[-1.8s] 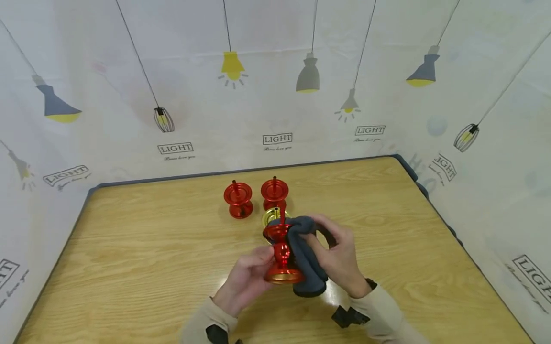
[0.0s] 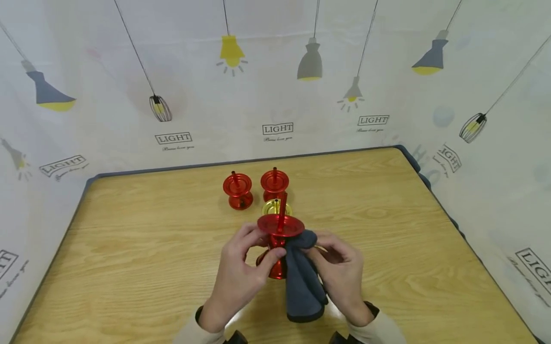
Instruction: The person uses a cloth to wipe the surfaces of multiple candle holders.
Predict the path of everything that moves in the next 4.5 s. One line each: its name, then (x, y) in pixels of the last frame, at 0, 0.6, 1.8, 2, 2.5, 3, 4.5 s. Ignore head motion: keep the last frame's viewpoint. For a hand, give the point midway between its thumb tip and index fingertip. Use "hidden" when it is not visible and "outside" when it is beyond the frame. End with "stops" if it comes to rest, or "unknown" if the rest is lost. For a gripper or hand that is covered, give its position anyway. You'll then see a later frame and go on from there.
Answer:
dark blue-grey cloth: (304, 279) (299, 282) (300, 282) (299, 281) (293, 283) (292, 280) (298, 280)

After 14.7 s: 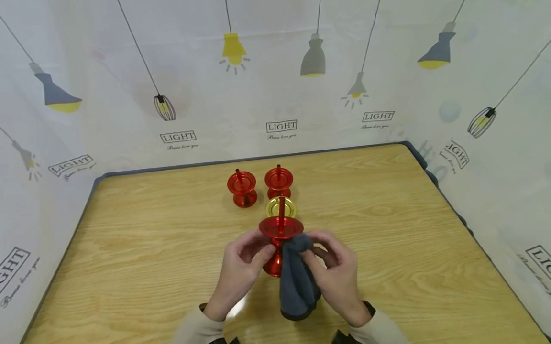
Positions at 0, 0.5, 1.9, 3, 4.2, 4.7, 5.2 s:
red metallic candle holder: (278, 244) (277, 252) (275, 249) (276, 244) (278, 246) (277, 255) (238, 219)
dark blue-grey cloth: (298, 279) (306, 286) (302, 284) (299, 278) (304, 281) (305, 286) (330, 262)
left hand: (280, 239) (281, 242) (278, 240) (281, 239) (281, 239) (283, 246) (244, 217)
right hand: (301, 240) (302, 241) (299, 240) (299, 238) (300, 239) (301, 243) (327, 231)

